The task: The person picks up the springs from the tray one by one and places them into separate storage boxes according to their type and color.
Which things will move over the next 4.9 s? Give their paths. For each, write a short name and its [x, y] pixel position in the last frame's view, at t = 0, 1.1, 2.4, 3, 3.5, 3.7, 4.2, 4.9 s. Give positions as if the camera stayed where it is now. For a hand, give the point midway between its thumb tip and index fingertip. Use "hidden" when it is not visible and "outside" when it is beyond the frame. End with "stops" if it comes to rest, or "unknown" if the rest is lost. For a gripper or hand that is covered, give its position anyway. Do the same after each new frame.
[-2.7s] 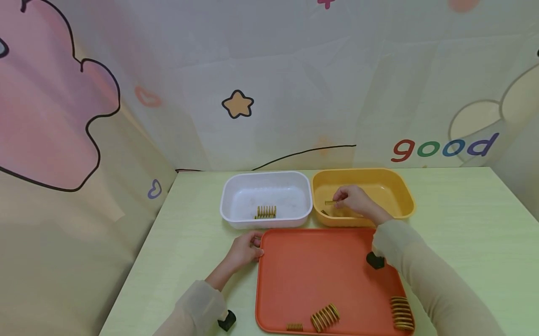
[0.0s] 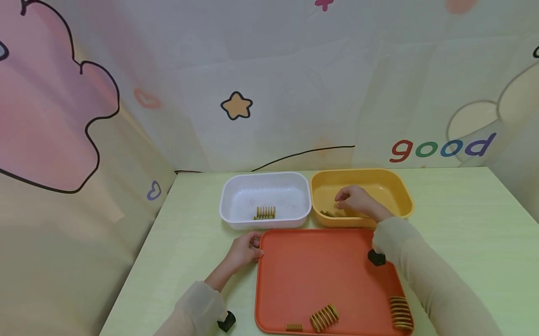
right hand: [334, 202] [339, 200] [345, 218] [353, 230] [358, 234] [360, 237] [364, 239] [374, 236]

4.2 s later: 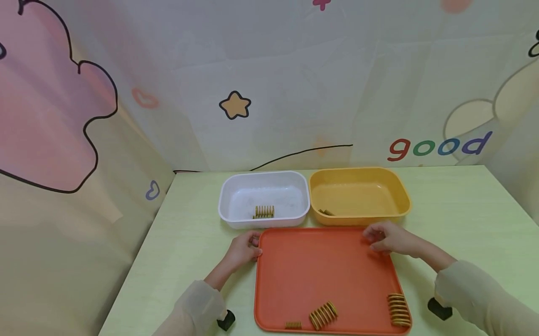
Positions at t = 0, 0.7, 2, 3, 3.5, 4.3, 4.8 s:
left hand: [266, 238] [266, 238] [266, 239] [268, 239] [273, 245] [287, 257] [295, 266]
right hand: [362, 238] [372, 235] [377, 237] stops

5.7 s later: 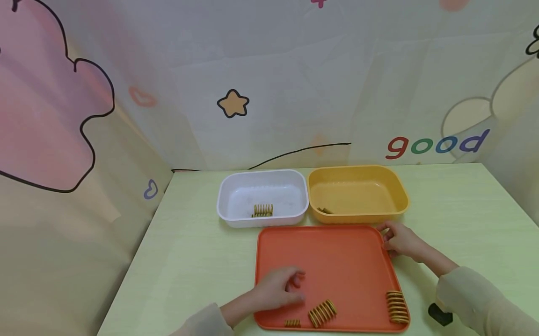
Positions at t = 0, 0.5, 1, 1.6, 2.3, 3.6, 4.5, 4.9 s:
large yellow spring: [322, 314] [322, 314] [322, 314] [322, 318] [321, 319] [312, 283] [301, 258] [296, 250]
left hand: [306, 278] [315, 289] [320, 297] [319, 308] [317, 309] [308, 278] [299, 254] [294, 247]

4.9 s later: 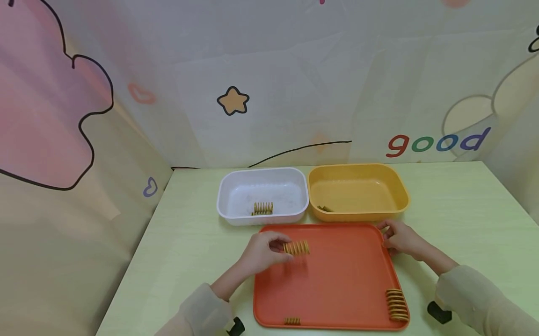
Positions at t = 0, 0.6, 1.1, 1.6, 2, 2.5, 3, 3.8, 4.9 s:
large yellow spring: [296, 248] [287, 239] [280, 229] [275, 224] [270, 216] [265, 212] [262, 208] [257, 202] [254, 195]
left hand: [294, 245] [286, 236] [280, 227] [275, 221] [271, 216] [266, 211] [262, 207] [259, 201] [256, 195]

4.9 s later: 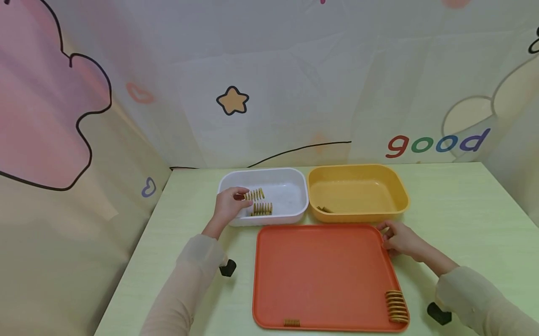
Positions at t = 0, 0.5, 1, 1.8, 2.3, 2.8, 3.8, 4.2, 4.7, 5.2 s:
left hand: [255, 195] [254, 193] [256, 191] [257, 193] [257, 195] [255, 190] [264, 198] [271, 205] [277, 209] [285, 213]

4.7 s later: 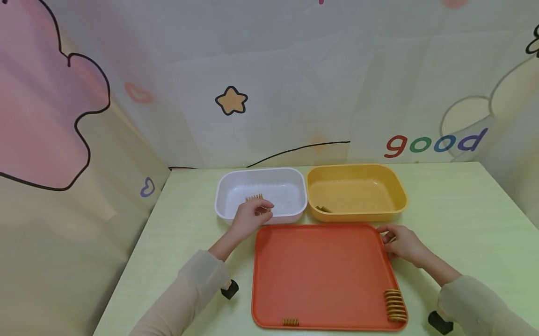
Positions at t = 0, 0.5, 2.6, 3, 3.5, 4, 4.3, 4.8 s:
left hand: [275, 208] [283, 213] [323, 253] [328, 259] [334, 268] [340, 274] [345, 279] [355, 284]

